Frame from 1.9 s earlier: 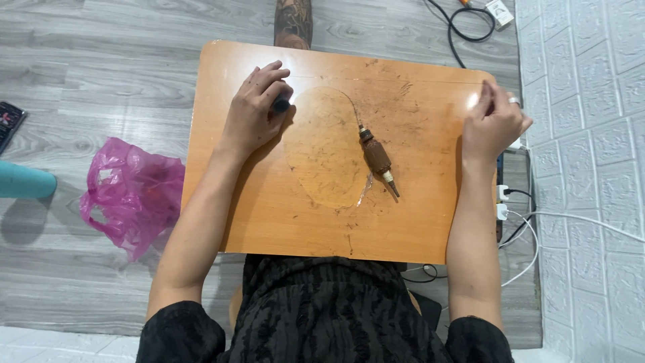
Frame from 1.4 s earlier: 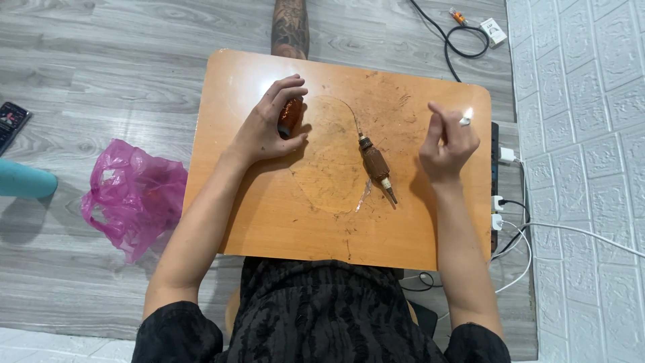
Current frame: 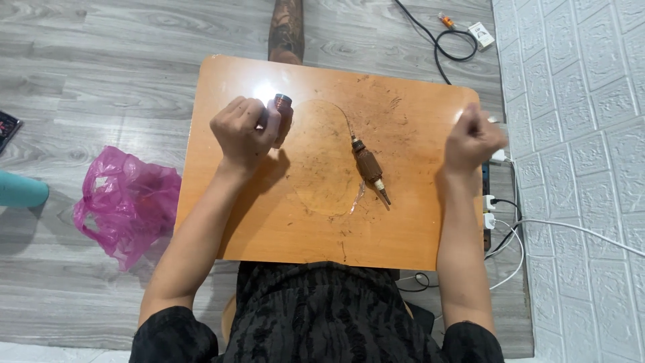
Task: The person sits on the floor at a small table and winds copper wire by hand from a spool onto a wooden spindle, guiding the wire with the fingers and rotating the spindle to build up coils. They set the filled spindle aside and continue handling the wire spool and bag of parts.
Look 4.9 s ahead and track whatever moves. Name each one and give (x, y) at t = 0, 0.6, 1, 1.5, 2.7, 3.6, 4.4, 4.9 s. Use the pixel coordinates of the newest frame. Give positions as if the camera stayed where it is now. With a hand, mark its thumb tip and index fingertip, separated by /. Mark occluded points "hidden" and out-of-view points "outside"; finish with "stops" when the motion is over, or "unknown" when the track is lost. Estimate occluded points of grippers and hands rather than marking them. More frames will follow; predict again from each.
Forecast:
dark brown spindle: (368, 166) (368, 166) (368, 166) (368, 166) (368, 166) (368, 166) (366, 160) (366, 143)
thin copper wire strand: (363, 108) (350, 151) (350, 122) (346, 107) (350, 119) (225, 78) (157, 111) (157, 119)
left hand: (269, 102)/(259, 128) (345, 154)/(342, 156) (315, 124)/(304, 137) (237, 80)/(235, 95) (311, 116)/(304, 121) (302, 111)/(294, 114) (331, 141)/(329, 140) (327, 133)/(324, 122)
right hand: (476, 104)/(461, 133) (373, 147)/(366, 145) (391, 127)/(389, 121) (446, 108)/(436, 89) (391, 122)/(387, 116) (390, 132)/(391, 132) (360, 157)/(382, 140) (356, 152)/(362, 135)

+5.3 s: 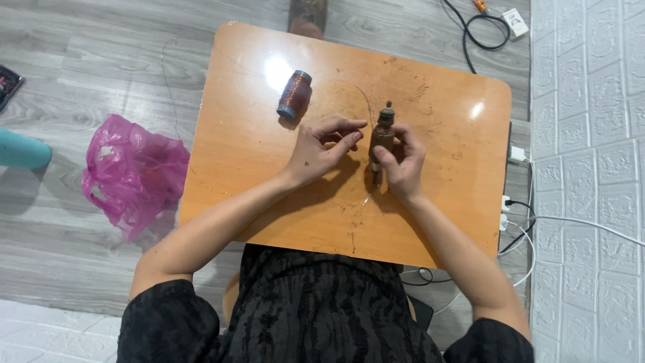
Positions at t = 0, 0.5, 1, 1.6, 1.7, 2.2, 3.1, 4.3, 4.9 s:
thin copper wire strand: (171, 101) (199, 182) (199, 172) (199, 172) (199, 170) (194, 163) (197, 159) (198, 160) (200, 151)
left hand: (359, 132)/(366, 119) (360, 135)/(366, 118) (360, 136)/(368, 124) (363, 144)/(370, 144) (362, 144)/(369, 143) (367, 151)/(376, 142) (373, 166)/(385, 139) (363, 156)/(386, 122) (359, 140)/(380, 117)
right hand: (377, 147)/(381, 131) (369, 151)/(367, 134) (371, 153)/(381, 132) (367, 159)/(382, 132) (364, 161)/(380, 133) (368, 154)/(385, 131) (377, 150)/(394, 130) (387, 137)/(391, 118) (396, 132)/(390, 107)

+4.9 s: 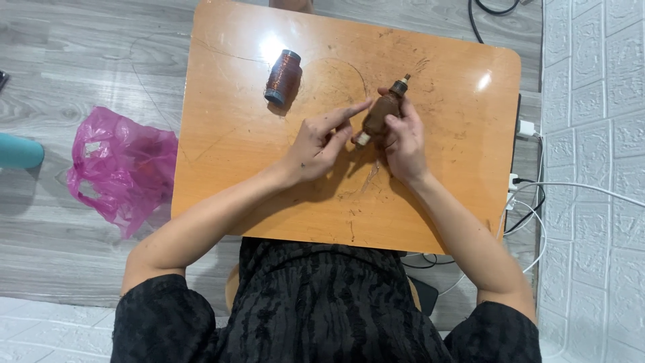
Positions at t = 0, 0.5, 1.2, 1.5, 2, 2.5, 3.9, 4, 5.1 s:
dark brown spindle: (381, 112) (399, 123) (393, 122) (392, 122) (388, 127) (391, 127) (404, 119) (408, 119) (395, 123)
pink plastic bag: (121, 168) (121, 168) (121, 168) (121, 168) (121, 168) (121, 168) (121, 168) (121, 168) (106, 181)
thin copper wire strand: (181, 146) (184, 155) (197, 177) (195, 178) (196, 187) (197, 188) hidden hidden (189, 175)
left hand: (349, 125)/(370, 100) (350, 130)/(344, 79) (353, 137)/(349, 77) (353, 137)/(350, 76) (358, 136)/(361, 71) (354, 137)/(367, 81) (358, 155)/(373, 115) (366, 187)/(400, 166) (20, 181)/outside
right hand: (390, 114)/(383, 87) (371, 131)/(390, 116) (371, 127)/(382, 109) (371, 128)/(383, 108) (360, 139)/(380, 117) (365, 134)/(383, 116) (375, 126)/(394, 108) (380, 126)/(398, 107) (378, 127)/(388, 108)

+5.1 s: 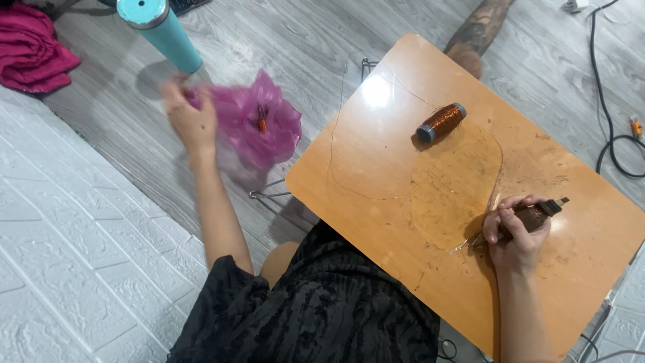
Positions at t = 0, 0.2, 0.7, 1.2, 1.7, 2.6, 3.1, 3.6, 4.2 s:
dark brown spindle: (527, 219) (530, 218) (530, 220) (529, 219) (531, 219) (528, 223) (555, 223) (557, 218) (530, 207)
shiny copper-wound spindle: (262, 123) (262, 123) (259, 117) (252, 115) (213, 100) (484, 178) (482, 172) (480, 186) (475, 171)
left hand: (201, 86)/(186, 71) (235, 105)/(243, 105) (253, 115)/(263, 117) (258, 122)/(252, 105) (235, 109)/(229, 95) (488, 187)/(508, 161) (486, 176)/(500, 162) (484, 195)/(496, 177) (477, 172)/(490, 160)
right hand: (507, 213)/(528, 202) (509, 212)/(530, 201) (509, 214)/(530, 204) (508, 213)/(528, 204) (509, 211)/(530, 203) (490, 208)/(517, 205) (517, 211)/(539, 209) (528, 208)/(556, 206) (509, 214)/(540, 211)

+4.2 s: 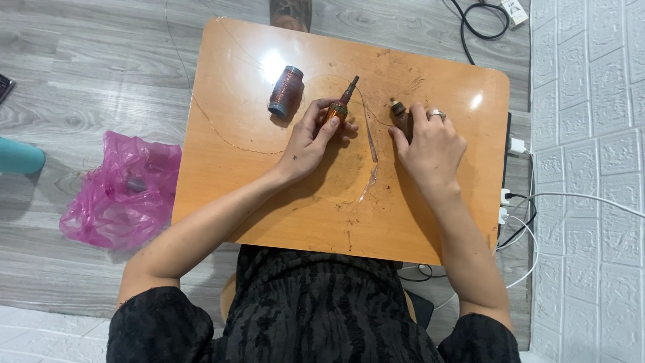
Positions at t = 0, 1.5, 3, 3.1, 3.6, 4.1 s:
dark brown spindle: (401, 118) (347, 180) stops
shiny copper-wound spindle: (335, 115) (350, 140) (366, 157) (364, 157) (363, 161) (359, 164)
left hand: (335, 115)/(342, 98) (346, 139)/(361, 120) (354, 159)/(356, 142) (354, 157)/(356, 143) (349, 157)/(354, 147) (356, 163)/(360, 148)
right hand: (394, 132)/(414, 116) (452, 284)/(461, 298) (390, 151)/(395, 152) (390, 152)/(392, 156) (395, 151)/(391, 158) (386, 157)/(385, 166)

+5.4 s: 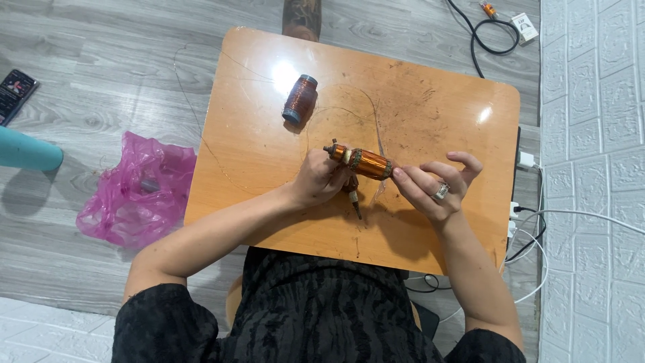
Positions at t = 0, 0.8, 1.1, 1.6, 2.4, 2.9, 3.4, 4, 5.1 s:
shiny copper-wound spindle: (369, 164) (364, 161) (366, 171) (368, 179) (352, 165) (362, 154) (356, 162) (356, 168) (355, 156)
left hand: (356, 164)/(356, 166) (369, 172)/(364, 159) (369, 180)/(376, 153) (373, 181)/(377, 138) (371, 184)/(369, 152) (370, 172)/(365, 157) (366, 179)/(379, 137) (366, 187)/(377, 137) (362, 167)/(370, 125)
right hand: (396, 162)/(393, 173) (388, 154)/(388, 168) (392, 151)/(394, 166) (400, 154)/(401, 176) (385, 156)/(378, 149) (396, 148)/(391, 143) (396, 158)/(382, 157) (381, 161)/(383, 152) (371, 161)/(369, 147)

